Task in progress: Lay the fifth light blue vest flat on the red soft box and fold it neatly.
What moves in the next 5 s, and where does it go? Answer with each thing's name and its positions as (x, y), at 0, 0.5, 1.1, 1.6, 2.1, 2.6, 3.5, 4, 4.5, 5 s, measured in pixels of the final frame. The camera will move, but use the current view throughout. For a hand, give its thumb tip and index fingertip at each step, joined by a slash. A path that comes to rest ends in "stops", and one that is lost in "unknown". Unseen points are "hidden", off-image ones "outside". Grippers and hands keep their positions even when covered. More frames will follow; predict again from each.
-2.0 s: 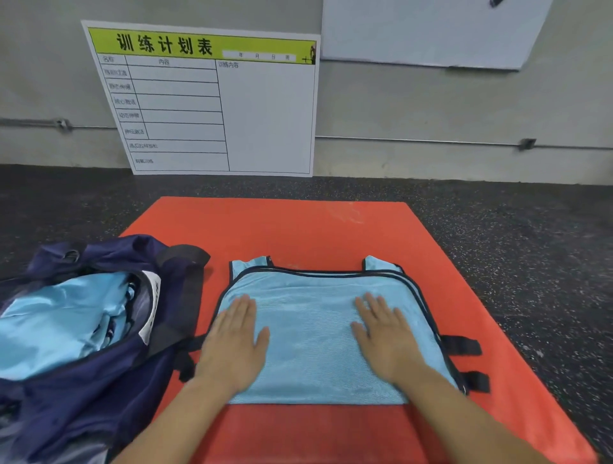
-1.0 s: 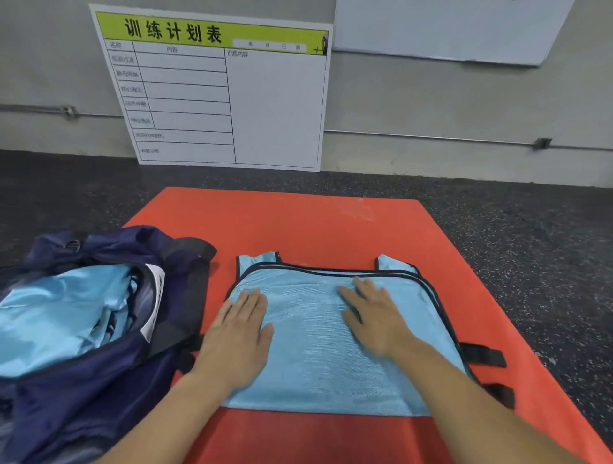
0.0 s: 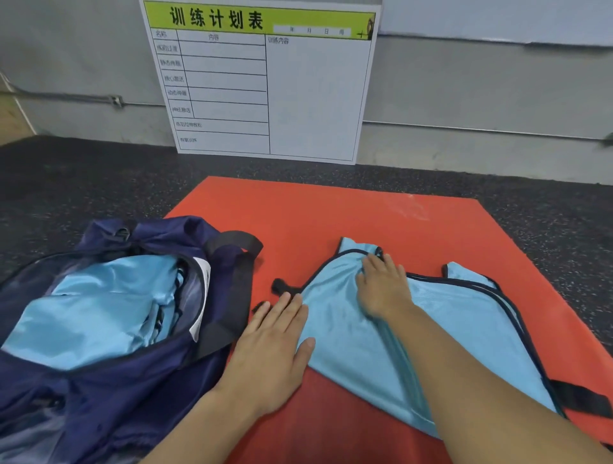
light blue vest with black trim: (407, 340) (428, 342) (414, 335) (411, 320) (399, 323) (368, 327) (381, 338) (407, 359) (420, 401) (417, 396)
left hand: (310, 338)/(304, 310) (293, 331)/(292, 305) (284, 323)/(288, 291) (280, 343)/(284, 316) (284, 355)/(288, 329) (315, 410)/(316, 380) outside/(339, 444) outside/(350, 457) outside outside
right hand: (361, 271)/(366, 254) (319, 354)/(303, 322) (288, 324)/(290, 293) (321, 356)/(311, 316) (307, 376)/(315, 319) (391, 385)/(375, 334) (472, 353)/(476, 379) (538, 423)/(513, 416) outside outside

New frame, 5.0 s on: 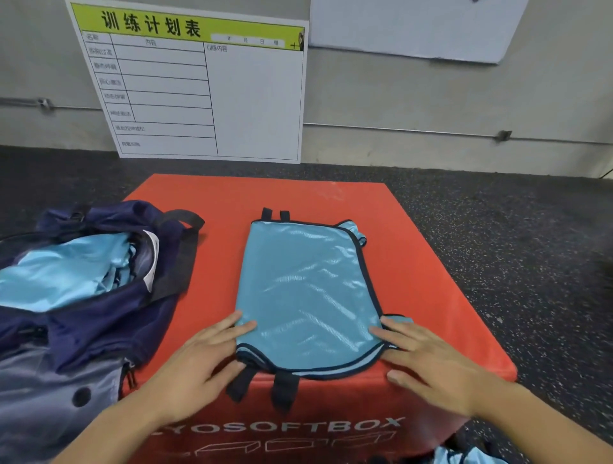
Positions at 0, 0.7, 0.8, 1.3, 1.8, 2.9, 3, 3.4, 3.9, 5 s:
light blue vest with black trim: (306, 297) (310, 293) (309, 294) (304, 292) (301, 292) (300, 299) (300, 296) (299, 294) (295, 311) (300, 298)
left hand: (246, 362)/(249, 354) (242, 295)/(254, 298) (244, 297)/(256, 296) (246, 306)/(261, 302) (253, 313)/(264, 304) (233, 321)/(253, 303) (234, 319)/(253, 299) (236, 323)/(250, 295) (225, 345)/(241, 314) (236, 284)/(253, 256)
right hand: (387, 371)/(371, 356) (382, 307)/(375, 296) (388, 302)/(381, 291) (375, 309)/(361, 299) (363, 307)/(350, 297) (380, 334)/(356, 320) (377, 311)/(359, 295) (364, 313)/(353, 294) (368, 347)/(346, 318) (359, 297)/(342, 271)

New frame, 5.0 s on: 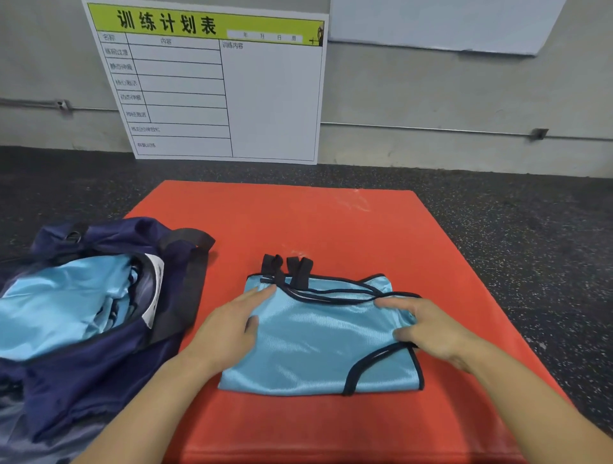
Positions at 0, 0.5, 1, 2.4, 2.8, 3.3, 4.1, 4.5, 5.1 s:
light blue vest with black trim: (324, 337) (319, 324) (318, 322) (310, 323) (307, 325) (323, 309) (335, 316) (339, 326) (330, 353)
left hand: (249, 318)/(270, 284) (246, 299)/(258, 264) (272, 309)/(274, 283) (285, 326)/(276, 299) (266, 311)/(256, 278) (273, 312)/(270, 282) (274, 335)/(273, 300) (302, 367)/(305, 320) (300, 401)/(307, 355)
right hand: (395, 337)/(373, 303) (384, 310)/(370, 280) (360, 282)/(350, 267) (313, 302)/(312, 276) (307, 300)/(300, 279) (304, 288)/(306, 269) (355, 306)/(357, 289) (387, 340)/(383, 315) (390, 429)/(362, 377)

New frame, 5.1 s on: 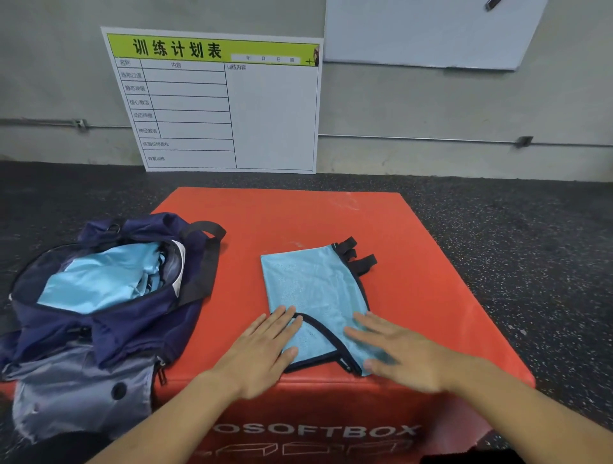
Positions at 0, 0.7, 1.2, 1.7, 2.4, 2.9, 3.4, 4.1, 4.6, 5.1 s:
light blue vest with black trim: (318, 306) (324, 312) (324, 310) (310, 311) (306, 306) (303, 302) (303, 300) (301, 294) stops
left hand: (295, 345)/(301, 313) (256, 384)/(275, 352) (285, 377)/(291, 365) (271, 360)/(292, 355) (269, 312)/(277, 305) (266, 311)/(277, 298) (264, 305)/(271, 293) (257, 297)/(261, 279) (277, 301)/(279, 280) (273, 296)/(271, 275)
right hand: (363, 359)/(344, 327) (430, 382)/(409, 353) (408, 376)/(384, 361) (366, 360)/(354, 356) (334, 291)/(325, 283) (326, 291)/(326, 288) (332, 287)/(326, 282) (324, 272)/(317, 265) (328, 273)/(326, 272) (332, 262)/(317, 268)

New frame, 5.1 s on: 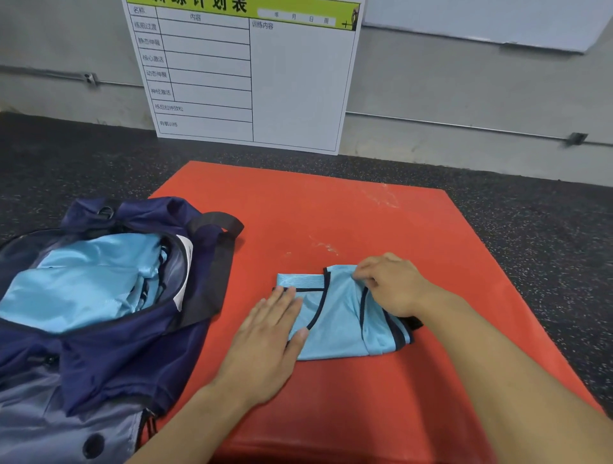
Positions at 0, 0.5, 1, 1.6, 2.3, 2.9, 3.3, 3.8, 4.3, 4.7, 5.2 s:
light blue vest with black trim: (340, 316) (340, 310) (343, 307) (337, 308) (336, 322) (354, 338) (345, 345) (340, 344) (323, 335) (227, 275) (119, 243)
left hand: (303, 327)/(299, 292) (297, 331)/(291, 307) (270, 337)/(273, 319) (257, 360)/(278, 310) (265, 387)/(306, 366) (309, 372)/(332, 369) (319, 345)/(333, 342) (314, 347)/(332, 336) (277, 352)/(306, 323) (146, 313)/(182, 263) (57, 254)/(82, 229)
right hand: (376, 280)/(354, 284) (318, 290)/(332, 266) (279, 308)/(289, 277) (286, 416)/(286, 373) (340, 401)/(315, 388) (413, 381)/(393, 366) (385, 355)/(380, 338) (379, 353)/(370, 330) (363, 361)/(356, 322) (264, 302)/(244, 251) (127, 252)/(103, 211)

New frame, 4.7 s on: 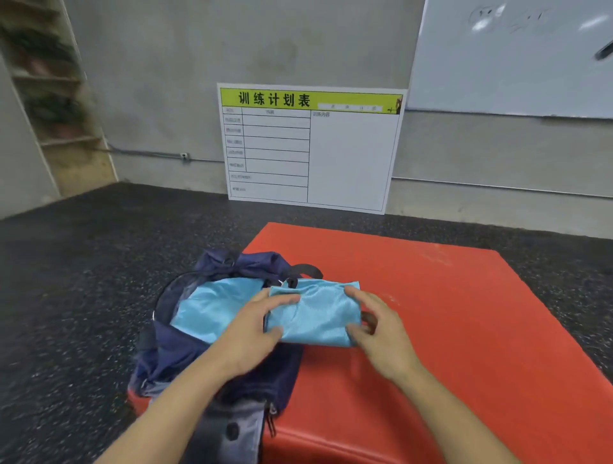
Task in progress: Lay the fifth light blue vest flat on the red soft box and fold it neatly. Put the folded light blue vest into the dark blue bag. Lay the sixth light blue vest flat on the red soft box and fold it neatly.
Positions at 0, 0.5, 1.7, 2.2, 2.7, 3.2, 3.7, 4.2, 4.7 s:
light blue vest with black trim: (314, 313) (228, 285) (233, 310) (234, 303) (221, 293) (221, 293) hidden hidden hidden
left hand: (277, 331)/(302, 297) (202, 289)/(217, 272) (225, 296)/(222, 277) (219, 298)/(218, 284) (300, 285)/(295, 260) (539, 323)/(517, 284) outside outside outside
right hand: (353, 332)/(343, 292) (250, 290)/(238, 260) (237, 299)/(248, 278) (241, 301)/(248, 279) (330, 294)/(335, 265) (583, 356)/(577, 317) outside outside outside

